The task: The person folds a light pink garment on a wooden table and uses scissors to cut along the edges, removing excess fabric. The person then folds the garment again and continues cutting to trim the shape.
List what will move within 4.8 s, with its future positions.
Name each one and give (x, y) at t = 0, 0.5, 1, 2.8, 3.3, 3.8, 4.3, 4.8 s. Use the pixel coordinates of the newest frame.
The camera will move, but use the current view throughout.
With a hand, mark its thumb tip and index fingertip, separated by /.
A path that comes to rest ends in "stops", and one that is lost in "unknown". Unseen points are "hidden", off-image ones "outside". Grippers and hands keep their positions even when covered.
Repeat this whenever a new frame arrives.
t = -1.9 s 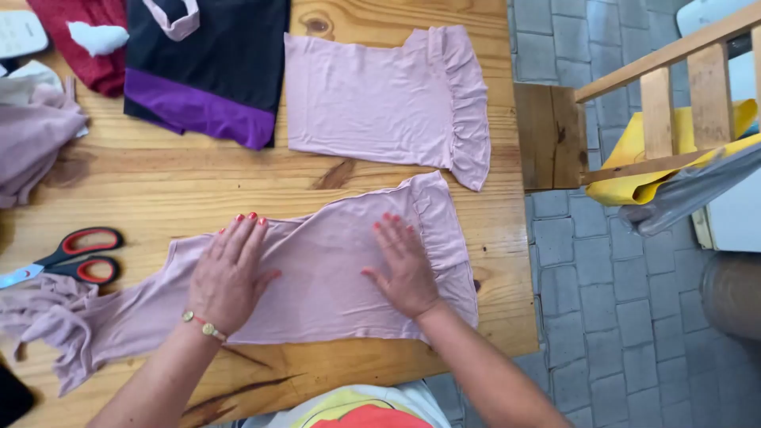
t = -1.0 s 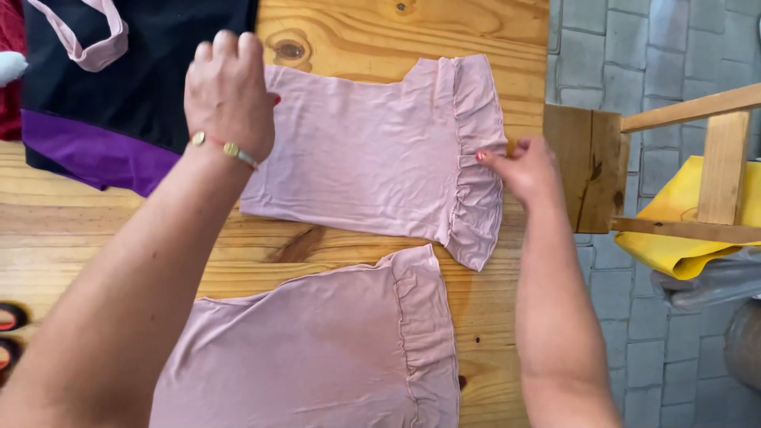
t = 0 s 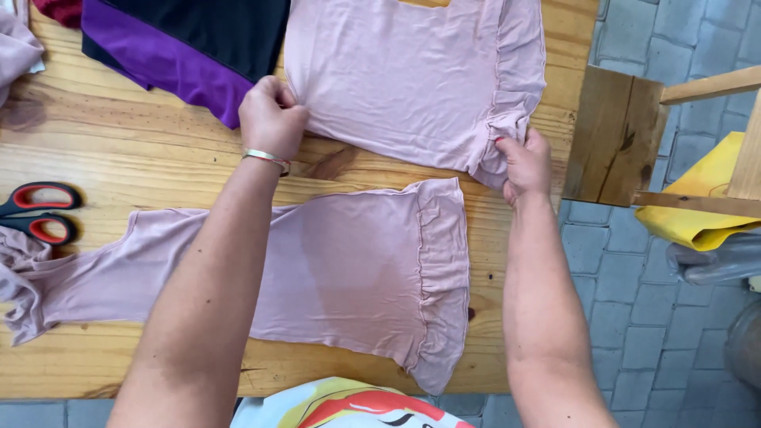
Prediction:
short pink ruffled fabric piece: (414, 83) (420, 78) (412, 77) (390, 210) (341, 377) outside outside (367, 316)
left hand: (290, 112)/(289, 108) (331, 70)/(315, 77) (337, 74)/(281, 56) (161, 105)/(166, 100) (150, 289)/(154, 279) outside outside/(232, 395) (273, 295)/(271, 272)
right hand: (497, 139)/(502, 125) (495, 126)/(497, 109) (486, 139)/(495, 122) (614, 231)/(620, 200) (590, 347)/(591, 306) outside/(589, 405) (579, 409)/(575, 390) (482, 267)/(481, 264)

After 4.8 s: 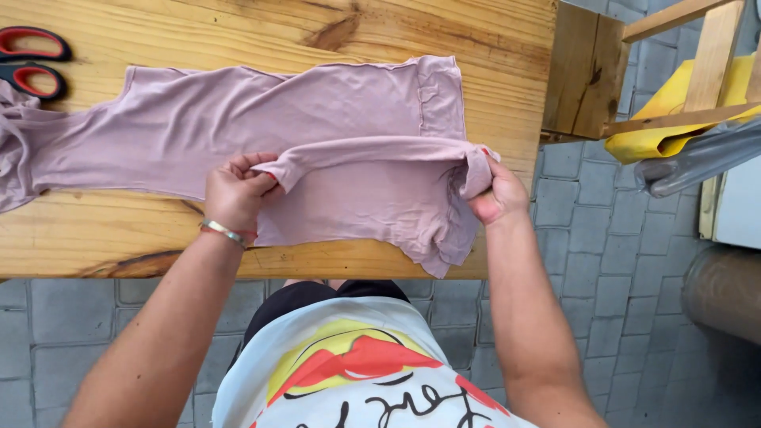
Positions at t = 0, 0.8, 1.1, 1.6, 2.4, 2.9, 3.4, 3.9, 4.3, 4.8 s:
short pink ruffled fabric piece: (375, 190) (349, 152) (345, 147) (363, 144) (340, 141) (346, 142) (339, 145) (341, 141) (338, 134) (334, 138)
left hand: (278, 175)/(275, 154) (228, 114)/(223, 124) (238, 116)/(220, 134) (244, 196)/(231, 192) (200, 120)/(196, 113) (223, 111)/(212, 116) (239, 125)/(205, 124) (223, 112)/(207, 129) (209, 93)/(198, 108) (225, 134)/(205, 140)
right hand: (481, 149)/(480, 148) (477, 107)/(481, 104) (460, 73)/(440, 39) (480, 76)/(486, 68) (461, 46)/(469, 36) (447, 69)/(456, 38) (435, 171)/(440, 160) (441, 238)/(426, 222) (447, 212)/(444, 211) (421, 238)/(419, 220)

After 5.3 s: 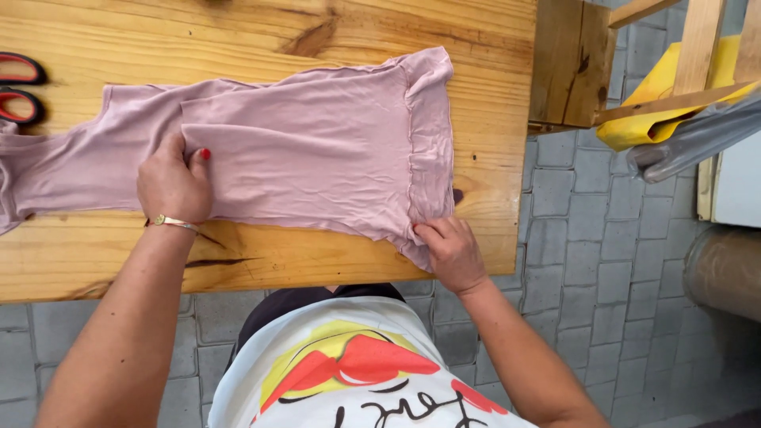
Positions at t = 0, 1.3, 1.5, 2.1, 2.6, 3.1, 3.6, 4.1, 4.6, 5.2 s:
short pink ruffled fabric piece: (327, 149) (324, 153) (318, 149) (313, 141) (312, 144) (315, 151) (308, 143) (319, 150) (320, 154) (318, 146)
left hand: (198, 152)/(190, 159) (209, 114)/(204, 120) (200, 132)/(197, 145) (199, 102)/(185, 109) (189, 110)/(174, 111) (215, 130)/(178, 124) (185, 125)/(168, 139) (209, 155)/(187, 154) (201, 149)/(184, 153) (205, 155)/(182, 158)
right hand: (426, 234)/(417, 229) (376, 81)/(374, 79) (387, 81)/(385, 81) (370, 58)/(382, 52) (380, 63)/(391, 58) (376, 127)/(386, 116) (381, 230)/(371, 217) (380, 227)/(373, 225) (380, 225)/(377, 225) (390, 229)/(376, 222)

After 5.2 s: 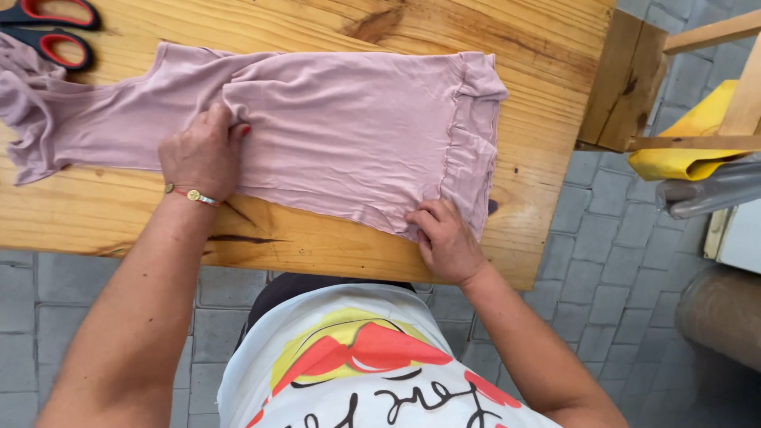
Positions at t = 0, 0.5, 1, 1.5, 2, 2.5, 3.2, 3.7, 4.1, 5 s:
short pink ruffled fabric piece: (363, 134) (361, 135) (360, 136) (359, 131) (361, 129) (363, 129) (367, 127) (370, 138) (378, 149) (391, 148)
left hand: (245, 126)/(223, 125) (243, 125)/(219, 125) (241, 127)/(215, 119) (409, 232)/(410, 226) (417, 232)/(422, 224) (416, 233)/(418, 213) (427, 234)/(427, 229) (416, 248)/(419, 228) (454, 88)/(456, 74) (395, 82)/(395, 75)
right hand: (420, 230)/(409, 221) (416, 229)/(414, 222) (473, 221)/(461, 210) (452, 227)/(464, 230) (460, 218)/(471, 217) (470, 202)/(489, 190) (473, 225)/(490, 211) (468, 228)/(493, 205) (459, 203)/(461, 196) (459, 184)/(454, 174)

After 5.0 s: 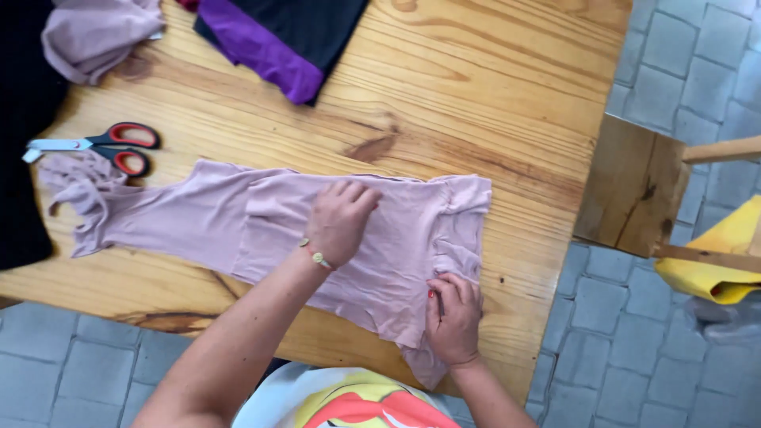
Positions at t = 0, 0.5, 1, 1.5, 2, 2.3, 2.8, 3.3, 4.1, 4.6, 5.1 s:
short pink ruffled fabric piece: (369, 256) (349, 233) (348, 230) (348, 225) (355, 229) (361, 232) (353, 230) (350, 228) (341, 225) stops
long pink ruffled garment: (208, 220) (208, 220) (208, 220) (208, 220) (208, 220) (208, 220) (208, 220) (227, 232) (212, 222) (216, 215) (212, 208)
left hand: (375, 202)/(375, 196) (272, 174)/(264, 170) (292, 169)/(291, 163) (288, 150)/(286, 148) (328, 162)/(326, 157) (345, 165)/(345, 161) (333, 154)/(338, 150) (286, 159)/(284, 164) (236, 160)/(232, 158) (210, 157)/(207, 151) (202, 149)/(193, 147)
right hand: (433, 293)/(429, 282) (291, 226)/(290, 201) (281, 226)/(282, 213) (280, 225)/(279, 196) (284, 208)/(283, 199) (291, 212)/(295, 203) (289, 208)/(285, 186) (290, 181)/(285, 176) (288, 181)/(271, 168) (290, 182)/(271, 168) (271, 187)/(271, 165)

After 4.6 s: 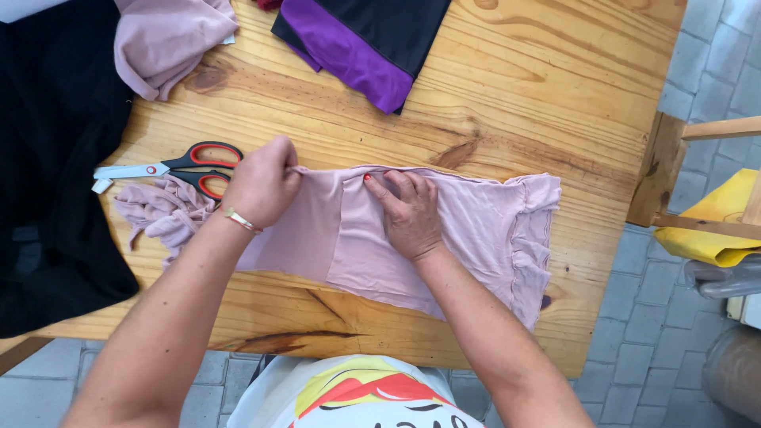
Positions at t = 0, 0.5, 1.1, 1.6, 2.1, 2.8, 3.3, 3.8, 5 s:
short pink ruffled fabric piece: (446, 238) (446, 238) (446, 238) (446, 238) (446, 238) (446, 238) (446, 238) (446, 238) (429, 231)
left hand: (293, 172)/(289, 166) (289, 167)/(279, 165) (311, 166)/(311, 156) (338, 165)/(332, 160) (295, 168)/(286, 162) (277, 180)/(265, 186) (300, 212)/(294, 193) (336, 335)/(353, 260) (436, 355)/(452, 321)
right hand: (385, 196)/(366, 182) (370, 203)/(365, 180) (372, 201)/(365, 179) (371, 201)/(365, 178) (360, 216)/(365, 175) (361, 212)/(364, 176) (361, 211)/(364, 175) (368, 208)/(365, 178) (504, 298)/(532, 278)

